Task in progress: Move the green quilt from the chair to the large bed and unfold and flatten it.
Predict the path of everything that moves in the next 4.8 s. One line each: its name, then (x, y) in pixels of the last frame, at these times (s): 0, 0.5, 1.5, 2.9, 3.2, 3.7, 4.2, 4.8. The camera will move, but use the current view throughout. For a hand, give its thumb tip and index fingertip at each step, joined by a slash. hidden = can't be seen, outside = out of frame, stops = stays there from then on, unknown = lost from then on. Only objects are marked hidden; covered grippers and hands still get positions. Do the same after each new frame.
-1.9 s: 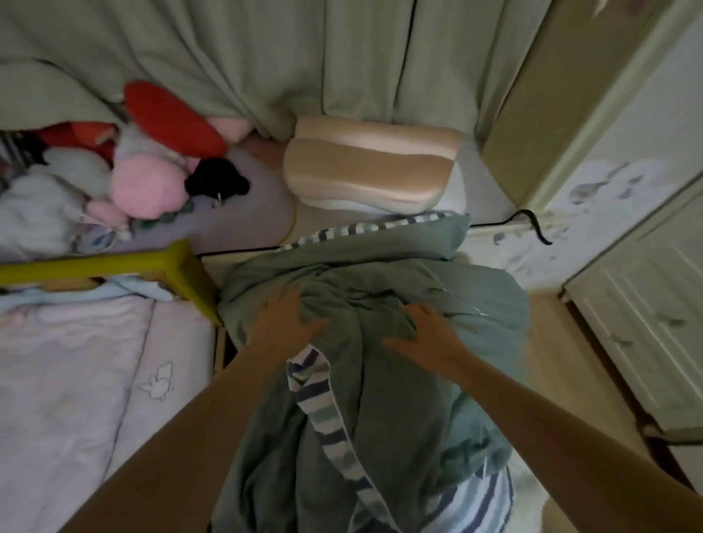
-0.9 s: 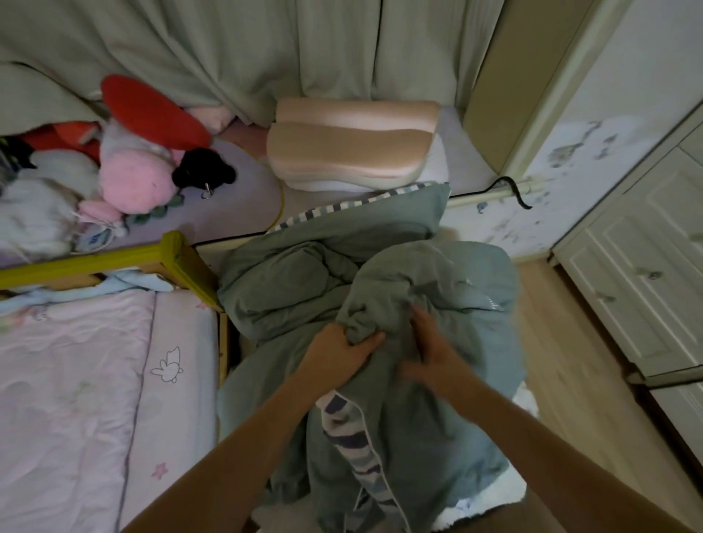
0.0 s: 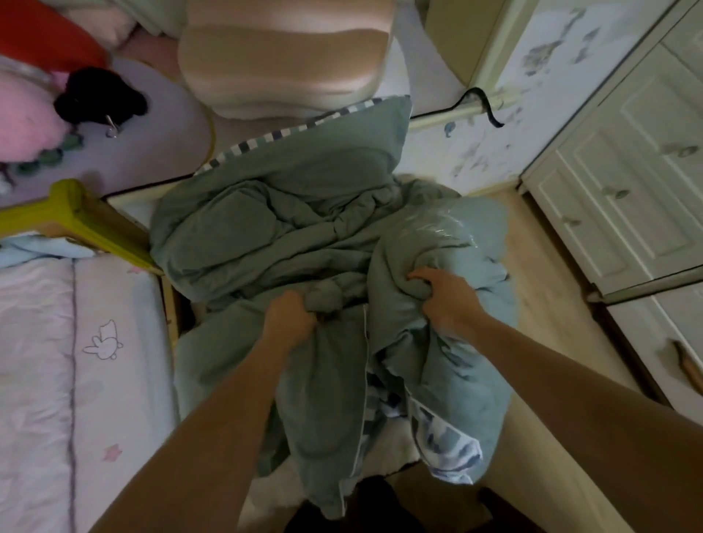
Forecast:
green quilt: (346, 324) (346, 326) (335, 303) hidden hidden hidden hidden hidden
left hand: (311, 303)/(300, 298) (367, 302)/(364, 317) (334, 262)/(337, 255) unknown
right hand: (430, 297)/(410, 268) (349, 324)/(362, 303) (367, 299)/(407, 264) unknown

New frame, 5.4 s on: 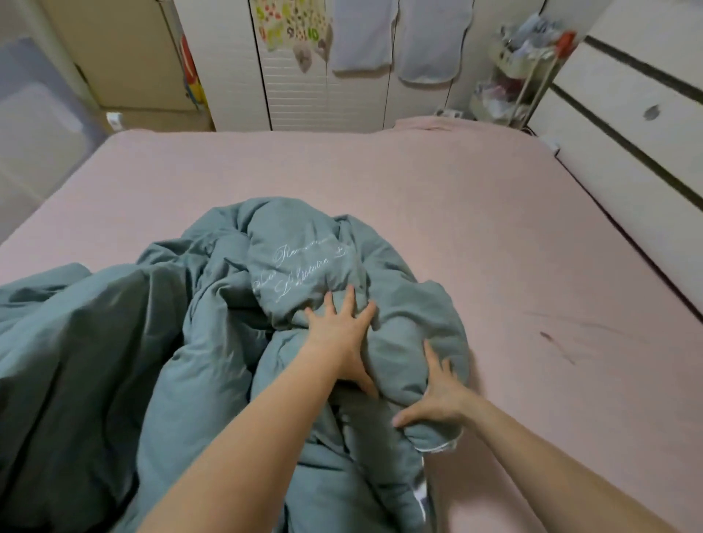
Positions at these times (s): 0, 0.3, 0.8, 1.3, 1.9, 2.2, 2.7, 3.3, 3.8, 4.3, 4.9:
green quilt: (236, 368) (267, 361) (303, 318) (418, 184) (343, 271) (343, 286) (394, 267) (422, 274) (359, 371) (225, 522) outside
left hand: (373, 390)/(373, 296) (355, 340)/(361, 338) (386, 251)/(394, 249) (439, 70)/(422, 62) (411, 293)/(390, 274) (440, 351)/(403, 298) (488, 292)/(494, 295) (517, 313)/(493, 281) (454, 476)/(434, 463) outside outside
right hand: (388, 420)/(430, 334) (402, 401)/(415, 368) (461, 312)/(459, 308) (543, 69)/(541, 33) (421, 268)/(429, 250) (443, 293)/(494, 290) (531, 262)/(521, 255) (533, 286)/(543, 280) (509, 475)/(507, 480) outside outside

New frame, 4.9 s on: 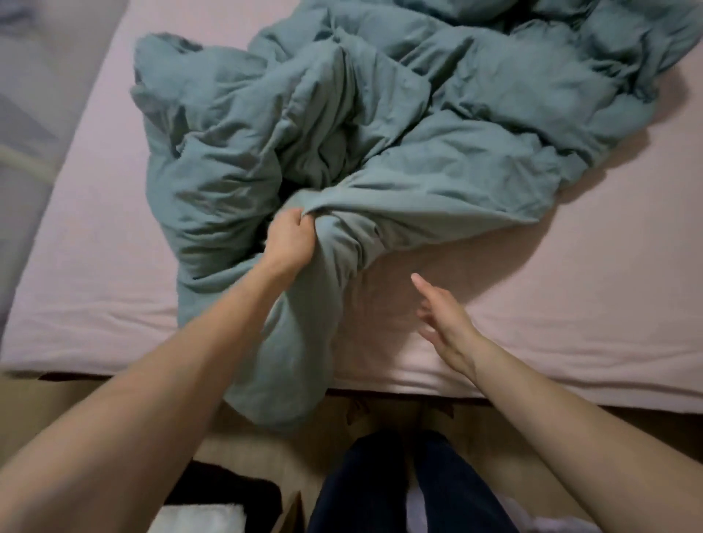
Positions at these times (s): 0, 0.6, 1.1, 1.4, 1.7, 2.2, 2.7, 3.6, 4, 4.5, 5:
green quilt: (357, 143) (464, 120) (476, 121) (463, 108) (487, 99) (550, 141) outside outside outside outside outside
left hand: (306, 213)/(314, 228) (579, 63)/(479, 75) (583, 179)/(580, 194) (625, 88)/(662, 108) (622, 94)/(608, 133) (700, 303)/(631, 291) outside outside outside outside outside
right hand: (412, 276)/(422, 285) (700, 162)/(673, 193) outside/(690, 234) outside/(625, 205) (683, 112)/(610, 150) outside unknown

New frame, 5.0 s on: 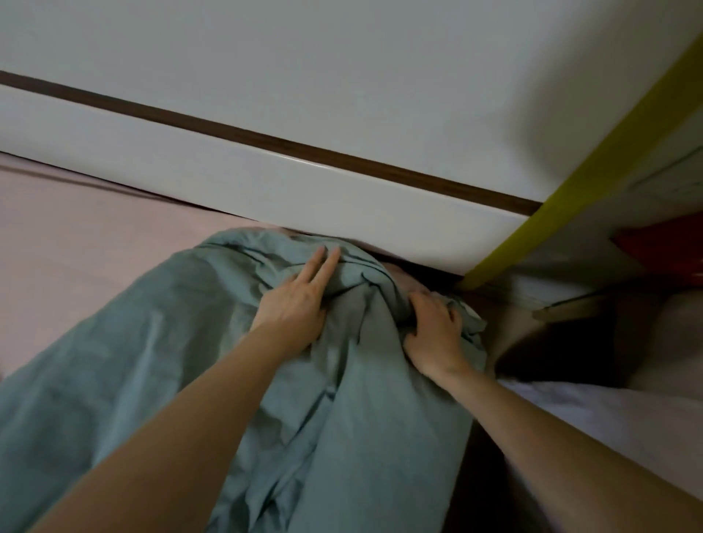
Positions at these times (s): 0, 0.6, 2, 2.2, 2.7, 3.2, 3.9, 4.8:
green quilt: (275, 412) (258, 476) (204, 431) outside outside outside outside outside
left hand: (322, 297)/(334, 243) (287, 279)/(281, 251) (321, 388)/(307, 329) outside unknown
right hand: (414, 330)/(404, 296) (420, 531)/(407, 482) (393, 346)/(406, 342) (331, 506)/(340, 532) unknown

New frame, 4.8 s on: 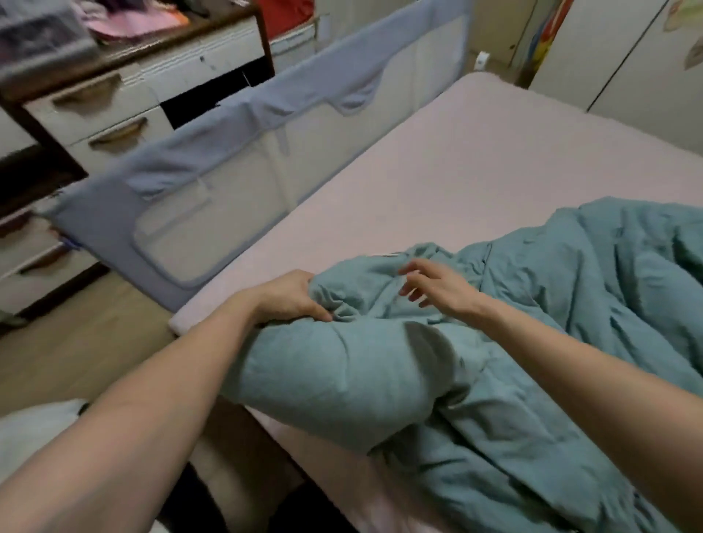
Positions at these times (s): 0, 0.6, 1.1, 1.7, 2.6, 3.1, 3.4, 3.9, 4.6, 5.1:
green quilt: (505, 368) (357, 407) (336, 406) (283, 349) (276, 330) (335, 332) (344, 318) (323, 263) (314, 202) (314, 202)
left hand: (331, 323)/(336, 307) (206, 347)/(185, 349) (142, 367)/(137, 371) (192, 321)/(187, 320) (225, 282)/(222, 262) (293, 299)/(291, 281) (311, 287)/(311, 281) (284, 234)/(288, 217) (273, 257)/(270, 257) (200, 179)/(208, 181)
right hand: (408, 281)/(398, 279) (343, 336)/(328, 335) (274, 292)/(276, 292) (217, 271)/(217, 274) (251, 265)/(246, 254) (334, 288)/(332, 277) (345, 284)/(350, 280) (318, 223)/(327, 215) (304, 258)/(308, 263) (274, 203)/(273, 215)

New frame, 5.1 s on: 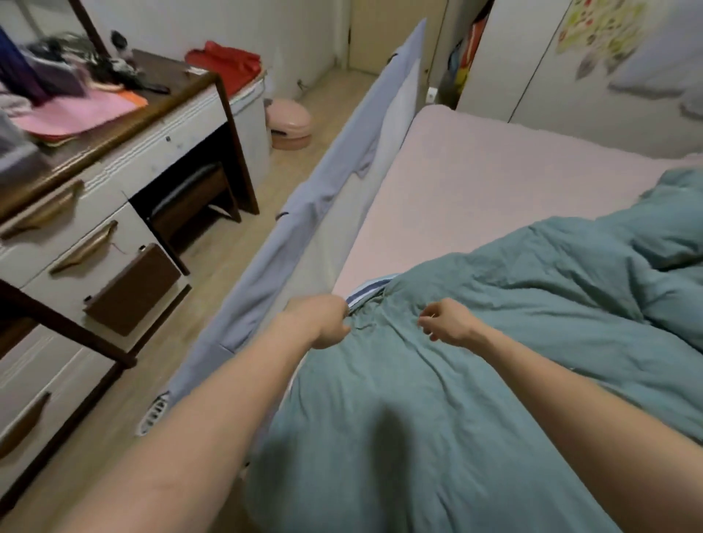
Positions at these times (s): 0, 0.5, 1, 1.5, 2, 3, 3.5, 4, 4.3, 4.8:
green quilt: (511, 368) (511, 368) (511, 368) (511, 368) (511, 368) (560, 396) (570, 352) (539, 239) (533, 217) (520, 218)
left hand: (349, 321)/(341, 315) (287, 272)/(278, 271) (208, 195)/(215, 198) (289, 149)/(306, 149) (426, 173)/(436, 176) (488, 275)/(478, 276) (509, 250)/(507, 253) (460, 186)/(452, 187) (470, 162)/(461, 177) (488, 164)/(495, 169)
right hand: (421, 320)/(424, 332) (360, 261)/(358, 269) (290, 203)/(291, 213) (351, 212)/(350, 220) (452, 230)/(449, 235) (517, 331)/(520, 334) (502, 314)/(508, 322) (489, 186)/(507, 196) (484, 164)/(482, 168) (449, 171)/(460, 172)

